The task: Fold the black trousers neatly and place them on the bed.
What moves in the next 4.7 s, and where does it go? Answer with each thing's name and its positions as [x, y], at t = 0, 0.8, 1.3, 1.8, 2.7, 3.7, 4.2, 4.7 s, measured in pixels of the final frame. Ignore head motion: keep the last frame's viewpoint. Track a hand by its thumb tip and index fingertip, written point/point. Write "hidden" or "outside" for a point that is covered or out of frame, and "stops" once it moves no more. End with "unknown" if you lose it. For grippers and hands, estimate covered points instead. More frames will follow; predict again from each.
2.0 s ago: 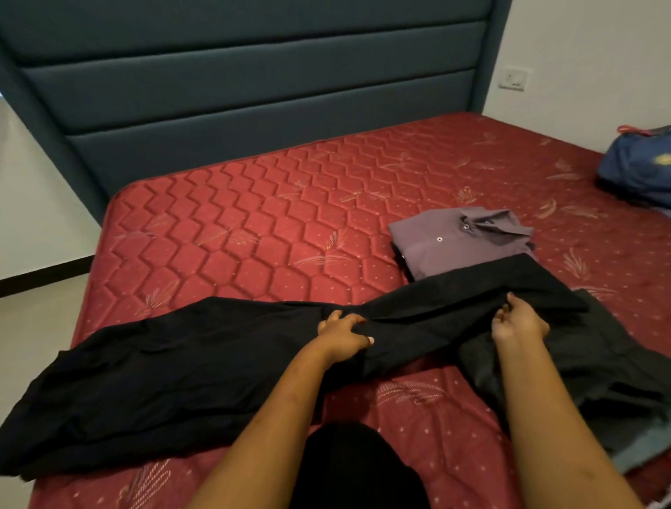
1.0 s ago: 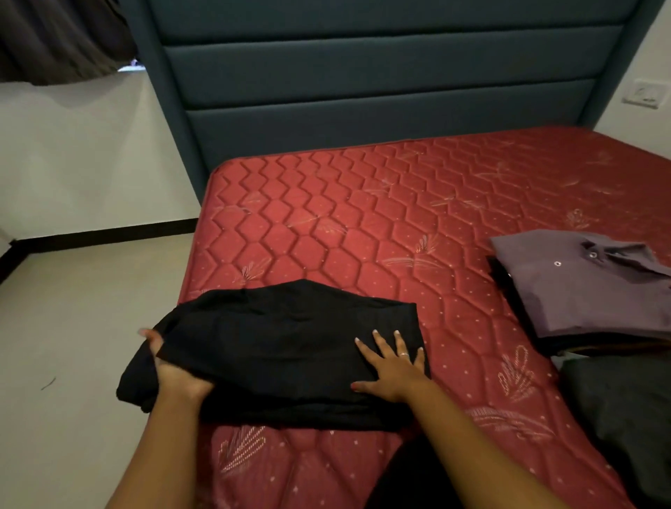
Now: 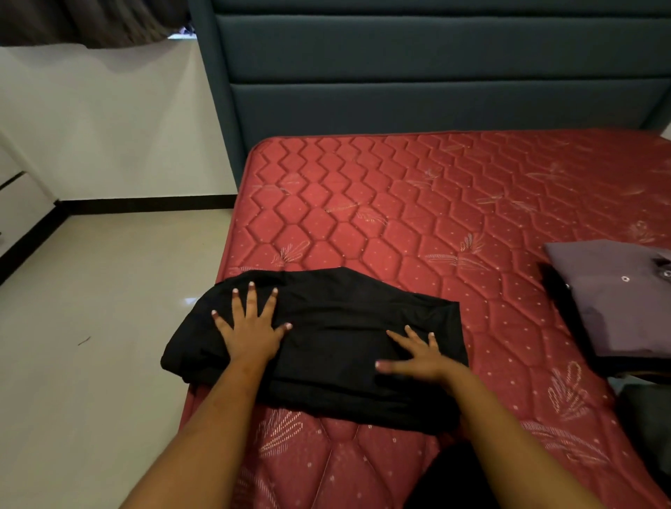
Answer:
black trousers: [320, 344] [406, 354] [326, 344] [326, 333] [357, 305] [319, 378] [330, 384] [411, 358]
left hand: [283, 326]/[274, 287] [345, 334]/[342, 314] [298, 329]/[290, 294] [334, 349]/[328, 324] [295, 243]/[344, 244] [280, 378]/[253, 366] [302, 396]/[252, 368] [338, 364]/[323, 319]
right hand: [381, 359]/[392, 327] [504, 282]/[500, 275] [324, 347]/[338, 306] [331, 350]/[341, 320] [333, 261]/[320, 221] [330, 364]/[328, 331] [372, 354]/[390, 343] [427, 347]/[419, 320]

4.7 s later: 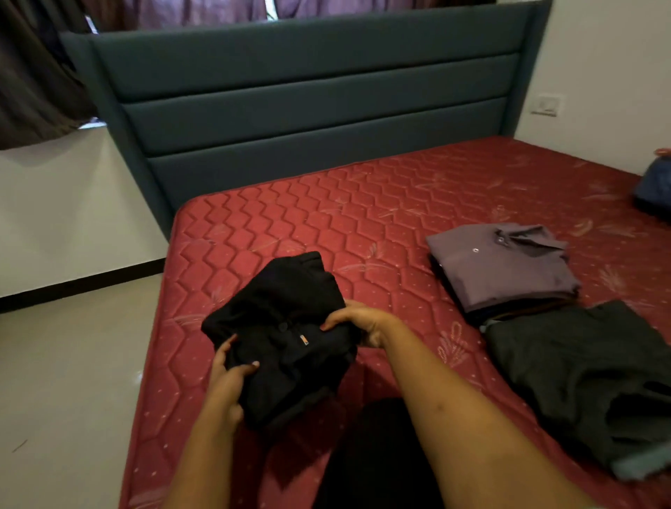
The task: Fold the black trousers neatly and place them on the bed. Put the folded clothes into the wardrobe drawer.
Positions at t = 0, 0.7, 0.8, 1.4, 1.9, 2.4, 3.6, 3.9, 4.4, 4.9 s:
black trousers: [285, 336] [609, 323] [654, 352] outside [662, 379] [633, 381] hidden hidden hidden hidden
left hand: [261, 369]/[244, 336] [533, 343]/[529, 303] [581, 364]/[563, 327] [611, 407]/[563, 348] [561, 397]/[533, 345] [369, 325]/[346, 280] outside outside outside outside
right hand: [320, 333]/[315, 315] [645, 296]/[624, 281] outside/[663, 308] [565, 344]/[572, 325] [562, 336]/[580, 315] [375, 291]/[386, 258] outside outside outside outside

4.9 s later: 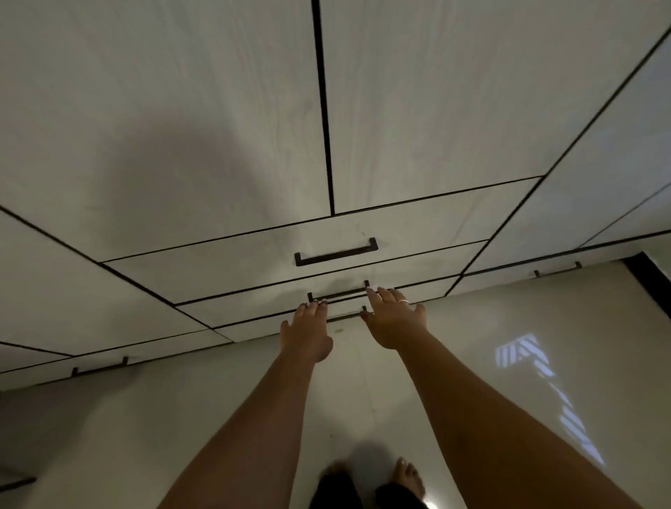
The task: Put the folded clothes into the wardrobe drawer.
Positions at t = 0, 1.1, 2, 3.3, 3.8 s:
wardrobe drawer with black handle: [338, 289] [339, 296] [353, 362] [388, 457] hidden
left hand: [325, 333]/[322, 296] [331, 342]/[329, 308] [362, 411]/[351, 375] outside outside
right hand: [364, 312]/[370, 284] [359, 332]/[349, 304] [381, 406]/[379, 369] outside outside

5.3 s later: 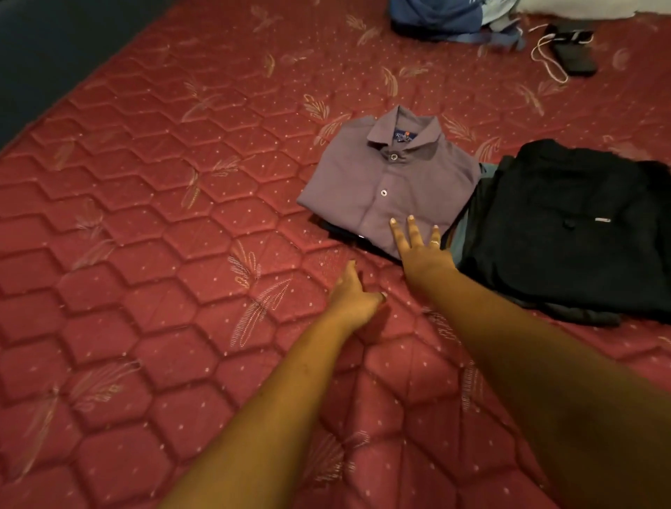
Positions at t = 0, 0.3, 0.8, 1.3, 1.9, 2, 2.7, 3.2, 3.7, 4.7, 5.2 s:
folded purple shirt stack: [390, 184] [392, 182] [368, 240] [354, 452] outside outside outside hidden hidden hidden hidden
left hand: [382, 294]/[349, 258] [390, 305]/[362, 277] [280, 345]/[310, 330] outside outside outside outside unknown
right hand: [414, 259]/[397, 216] [418, 244]/[403, 211] [401, 305]/[379, 280] outside/[386, 501] [436, 508]/[434, 470] [433, 507]/[429, 471] outside unknown

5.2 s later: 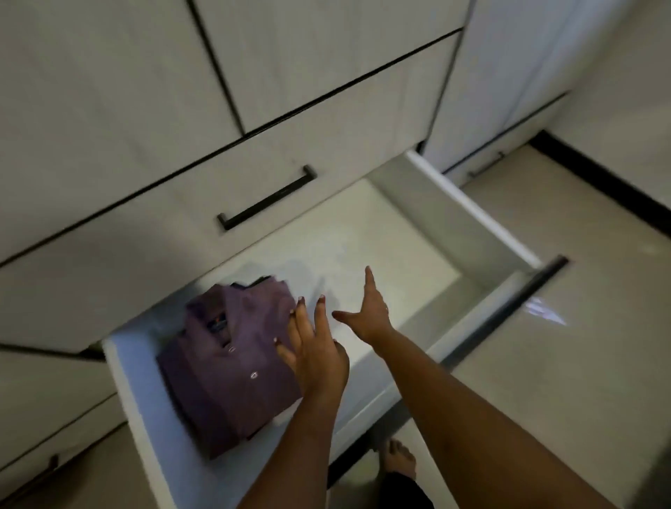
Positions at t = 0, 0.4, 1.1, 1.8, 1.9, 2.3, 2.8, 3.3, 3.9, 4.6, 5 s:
left hand: [336, 352]/[321, 304] [670, 456]/outside unknown
right hand: [328, 312]/[370, 269] outside unknown

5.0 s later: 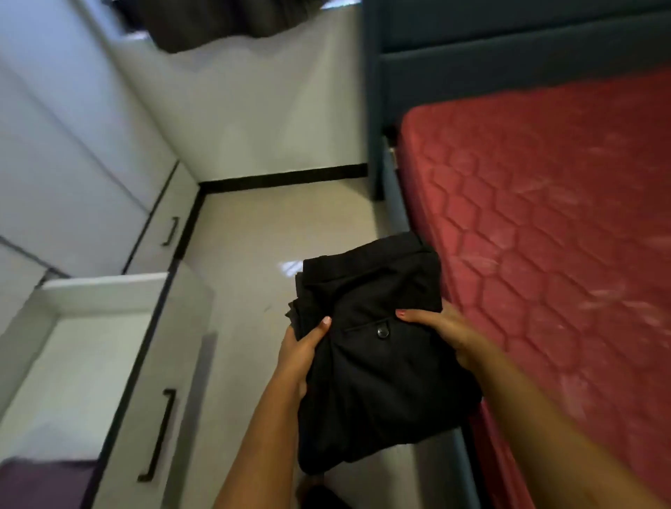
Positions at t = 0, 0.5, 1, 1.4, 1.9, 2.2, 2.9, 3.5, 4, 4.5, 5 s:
black trousers: [380, 352] [117, 358] [103, 394] [105, 390] [94, 392] [98, 384] [98, 384] [98, 384] hidden hidden hidden
wardrobe drawer with black handle: [105, 383] [105, 383] [105, 383] [105, 383] [105, 383] [105, 383] outside outside outside outside [12, 439]
left hand: [332, 317]/[319, 313] [27, 379]/[36, 384] [33, 430]/[64, 450] [46, 433]/[55, 442] [58, 410]/[51, 416] [75, 392]/[68, 402] [126, 480]/[77, 461] outside outside outside outside
right hand: [394, 314]/[401, 298] [64, 324]/[76, 310] [19, 379]/[47, 368] [62, 375]/[74, 367] [78, 353]/[64, 347] [103, 342]/[94, 309] [121, 409]/[146, 393] [32, 427]/[58, 405] outside outside [60, 463]/[38, 464]

